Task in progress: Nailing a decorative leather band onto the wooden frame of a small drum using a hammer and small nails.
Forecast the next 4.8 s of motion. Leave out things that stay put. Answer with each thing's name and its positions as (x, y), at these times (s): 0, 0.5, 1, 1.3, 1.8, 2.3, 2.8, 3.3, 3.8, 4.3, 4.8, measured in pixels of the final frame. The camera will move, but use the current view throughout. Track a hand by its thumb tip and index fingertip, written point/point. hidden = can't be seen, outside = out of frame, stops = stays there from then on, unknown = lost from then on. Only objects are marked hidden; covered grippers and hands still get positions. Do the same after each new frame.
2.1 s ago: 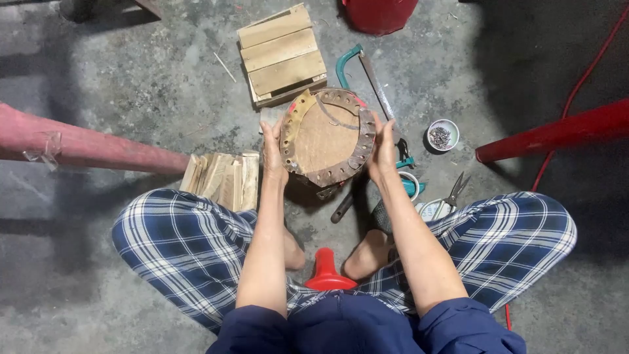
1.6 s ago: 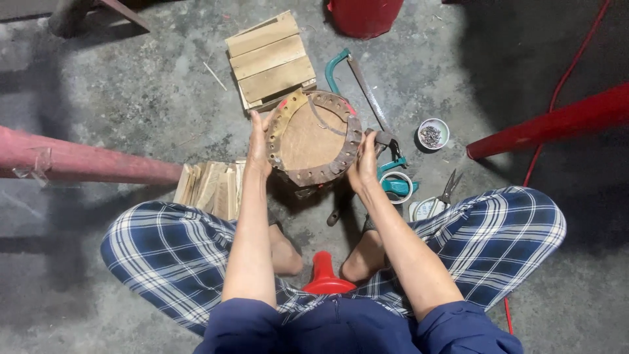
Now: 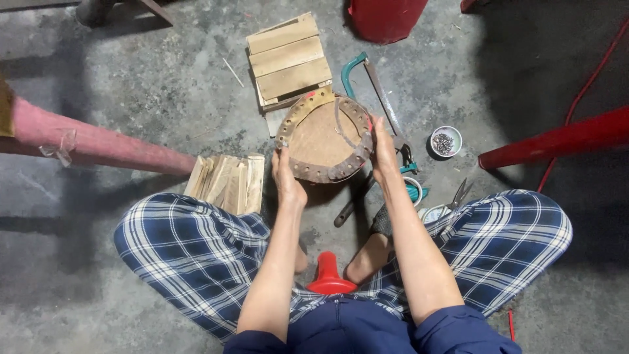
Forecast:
small white bowl of nails: (445, 142) (445, 142) (445, 142) (445, 142) (445, 142) (445, 142) (453, 138) (426, 92) (368, 132) (362, 135) (360, 133)
left hand: (285, 144)/(274, 147) (280, 138)/(269, 136) (311, 123)/(290, 99) (325, 117)/(313, 91) (322, 116)/(312, 86) (308, 123)/(301, 105) (301, 121)/(296, 106) (305, 122)/(299, 105) (329, 121)/(352, 108) (334, 132)/(353, 114) (335, 137)/(354, 117)
right hand: (382, 111)/(370, 110) (378, 125)/(368, 122) (376, 131)/(381, 123) (374, 136)/(374, 129) (382, 136)/(378, 131) (456, 158)/(453, 159) (454, 155)/(449, 159) (433, 115)/(431, 115) (393, 136)/(390, 138) (368, 155)/(355, 144) (361, 154)/(356, 147)

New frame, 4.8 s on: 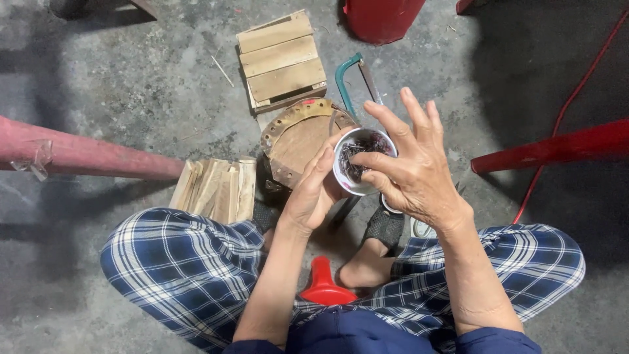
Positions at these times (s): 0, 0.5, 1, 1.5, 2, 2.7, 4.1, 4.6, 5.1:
small white bowl of nails: (364, 160) (362, 151) (363, 148) stops
left hand: (332, 152)/(351, 129) (335, 152)/(347, 122) (337, 154)/(342, 122) (332, 155)/(337, 120) (334, 156)/(336, 122) (338, 158)/(340, 123) (328, 153)/(334, 124) (334, 153)/(340, 126) (333, 152)/(339, 126)
right hand: (361, 173)/(354, 163) (353, 169)/(349, 161) (351, 166)/(345, 160) (364, 162)/(353, 156) (354, 168)/(345, 162) (353, 163)/(346, 160) (364, 160)/(367, 161) (380, 150)/(378, 137) (382, 154)/(374, 145)

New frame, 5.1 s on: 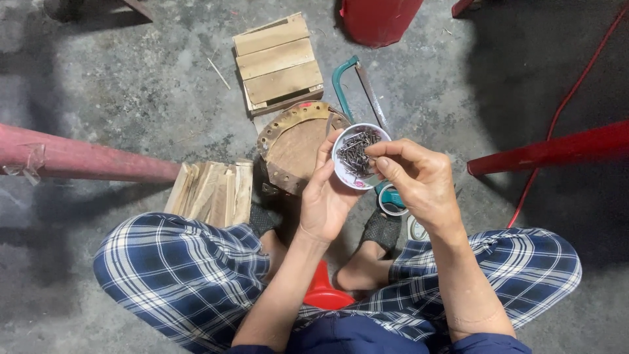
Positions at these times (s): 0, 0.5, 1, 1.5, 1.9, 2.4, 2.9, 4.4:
small white bowl of nails: (362, 155) (362, 156) (361, 155) (359, 154) (369, 158) (420, 137) (425, 159) (424, 155)
left hand: (331, 158)/(337, 132) (330, 159)/(338, 133) (330, 159)/(337, 131) (326, 158)/(333, 132) (340, 156)/(347, 133) (371, 176)/(369, 158) (308, 161)/(307, 150) (312, 114)/(312, 92)
right hand: (379, 161)/(372, 152) (379, 153)/(367, 155) (370, 153)/(367, 154) (413, 132)/(400, 134) (396, 158)/(398, 167) (435, 155)/(428, 155) (428, 174)/(429, 175) (403, 123)/(403, 117)

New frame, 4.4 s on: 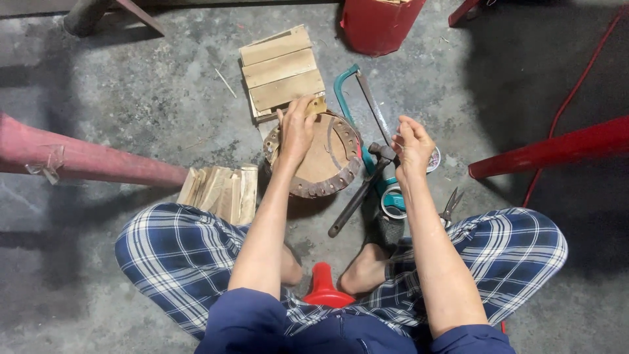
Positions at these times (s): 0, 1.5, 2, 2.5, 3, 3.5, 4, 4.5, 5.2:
small metal nail: hidden (332, 114) (349, 117) (351, 115) (351, 118) (352, 121) (351, 121) (352, 121) hidden
left hand: (315, 117)/(315, 96) (319, 120)/(318, 99) (320, 125)/(318, 103) (320, 126)/(320, 103) (294, 113)/(287, 98) (285, 125)/(287, 111) (288, 126)/(289, 107) (316, 122)/(315, 100) (320, 123)/(321, 96)
right hand: (404, 123)/(403, 118) (338, 123)/(335, 124) (356, 121)/(352, 115) (355, 120)/(354, 112) (370, 117)/(369, 112) (364, 121)/(362, 118) stops

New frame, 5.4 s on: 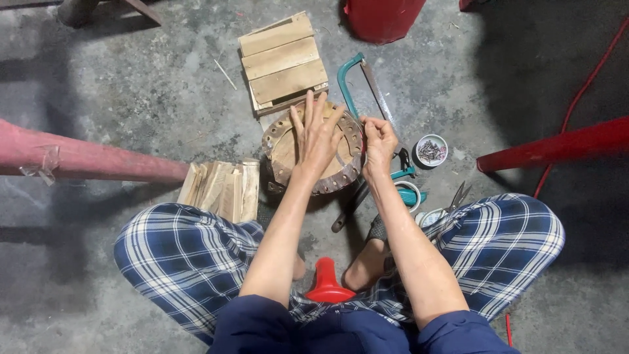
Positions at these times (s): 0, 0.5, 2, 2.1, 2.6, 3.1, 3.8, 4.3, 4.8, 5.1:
left hand: (339, 132)/(343, 108) (261, 136)/(244, 120) (339, 160)/(339, 144) (341, 160)/(341, 145) (342, 159)/(342, 143) (343, 160)/(343, 142) (346, 159)/(342, 138) (346, 161)/(343, 139) (346, 162)/(342, 134) (349, 160)/(346, 133)
right hand: (370, 120)/(369, 117) (386, 125)/(385, 122) (363, 129)/(363, 126) stops

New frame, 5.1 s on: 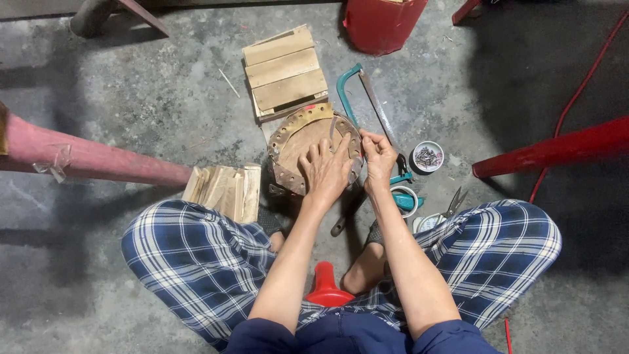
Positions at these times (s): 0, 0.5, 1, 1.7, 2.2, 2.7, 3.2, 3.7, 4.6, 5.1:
left hand: (351, 162)/(348, 136) (355, 161)/(351, 135) (354, 162)/(350, 133) (320, 124)/(313, 100) (320, 122)/(321, 99) (341, 139)/(348, 121) (344, 142)/(340, 128) (348, 149)/(345, 135) (350, 149)/(345, 134) (349, 148)/(348, 127)
right hand: (364, 136)/(364, 131) (365, 138)/(366, 133) (370, 119)/(373, 115) (381, 118)/(383, 115) (374, 114)/(376, 111) (367, 119)/(371, 116) (372, 118)/(375, 117) (367, 126)/(368, 123) (361, 128)/(360, 123) (361, 128)/(361, 124)

